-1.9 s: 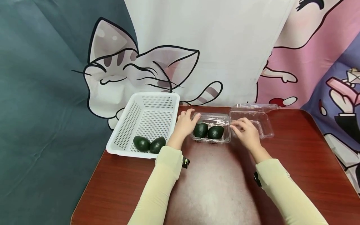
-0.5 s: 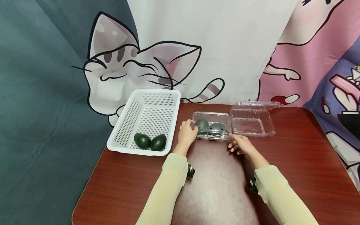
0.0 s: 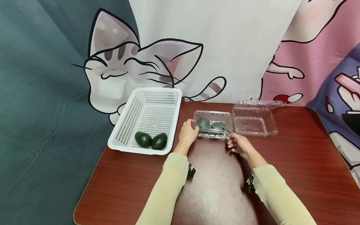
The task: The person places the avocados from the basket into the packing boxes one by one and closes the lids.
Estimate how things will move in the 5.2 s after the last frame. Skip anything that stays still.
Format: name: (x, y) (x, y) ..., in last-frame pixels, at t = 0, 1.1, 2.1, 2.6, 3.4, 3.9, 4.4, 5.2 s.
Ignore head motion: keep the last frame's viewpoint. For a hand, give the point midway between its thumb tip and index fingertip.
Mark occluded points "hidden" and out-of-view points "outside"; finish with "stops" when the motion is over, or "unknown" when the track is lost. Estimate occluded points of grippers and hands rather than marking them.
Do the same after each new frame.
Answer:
clear plastic clamshell box: (213, 125) (212, 124) (209, 112) stops
clear plastic clamshell box: (255, 119) (255, 119) (255, 119) (255, 119) (254, 117) (254, 125) (252, 132) (249, 129)
left hand: (196, 124) (195, 124) (193, 117) (193, 115) (169, 97) (161, 132) (160, 138) (161, 141)
right hand: (229, 138) (229, 136) (224, 122) (227, 131) (274, 126) (274, 135) (270, 142) (269, 138)

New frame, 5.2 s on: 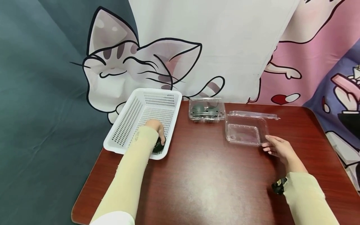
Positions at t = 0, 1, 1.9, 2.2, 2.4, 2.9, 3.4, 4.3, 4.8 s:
clear plastic clamshell box: (247, 129) (246, 127) (247, 127) (247, 127) (247, 127) (247, 127) (247, 130) (235, 132) (231, 133)
dark green avocado: (159, 145) (161, 118) (174, 113) (179, 113) (184, 112) (197, 114) (202, 118) (205, 126) (209, 130)
left hand: (159, 140) (165, 116) (177, 111) (182, 111) (187, 111) (200, 113) (206, 116) (208, 124) (213, 128)
right hand: (267, 137) (267, 135) (268, 135) (268, 135) (268, 135) (268, 135) (269, 136) (255, 144) (250, 143)

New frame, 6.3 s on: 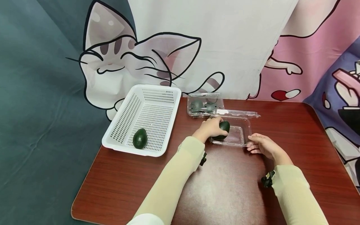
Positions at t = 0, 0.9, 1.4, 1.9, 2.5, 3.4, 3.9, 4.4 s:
clear plastic clamshell box: (232, 129) (231, 129) (232, 129) (231, 129) (222, 126) stops
dark green avocado: (222, 130) (223, 131) (223, 132) (221, 130) (209, 129) stops
dark green avocado: (140, 139) (140, 139) (140, 139) (140, 139) (140, 139) (141, 138) (149, 121) (157, 113)
left hand: (226, 128) (225, 131) (226, 130) (220, 130) (153, 116) (142, 132) (154, 116) (160, 110)
right hand: (250, 140) (250, 139) (250, 139) (248, 131) (241, 127) stops

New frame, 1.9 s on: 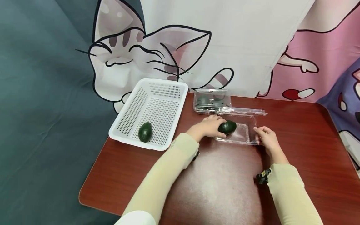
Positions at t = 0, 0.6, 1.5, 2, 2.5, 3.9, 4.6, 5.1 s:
clear plastic clamshell box: (238, 128) (229, 124) (228, 124) (227, 124) (227, 124) (225, 121) stops
dark green avocado: (227, 128) (214, 126) stops
dark green avocado: (146, 132) (146, 132) (147, 133) (155, 116) (163, 108) (192, 112) (203, 113) (209, 115)
left hand: (226, 129) (159, 111) (148, 126) (160, 111) (166, 105) (195, 110) (206, 111) (212, 113)
right hand: (256, 130) (248, 126) (246, 126) (246, 127) (246, 125) (245, 109) stops

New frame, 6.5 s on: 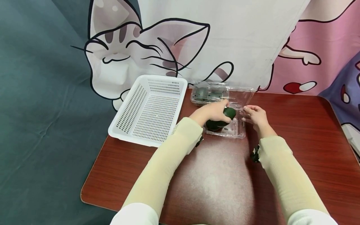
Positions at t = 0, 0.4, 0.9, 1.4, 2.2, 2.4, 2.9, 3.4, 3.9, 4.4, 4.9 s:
dark green avocado: (227, 116) (233, 119) (235, 123) (235, 123) (234, 121) (231, 124) stops
left hand: (230, 114) (238, 116) (240, 120) (239, 121) (238, 117) (229, 108) (202, 97) (203, 109) (202, 114) (202, 118) unknown
right hand: (246, 107) (246, 106) (246, 107) (246, 107) (245, 106) (245, 106) (250, 107) (252, 122) (251, 129) (244, 140) unknown

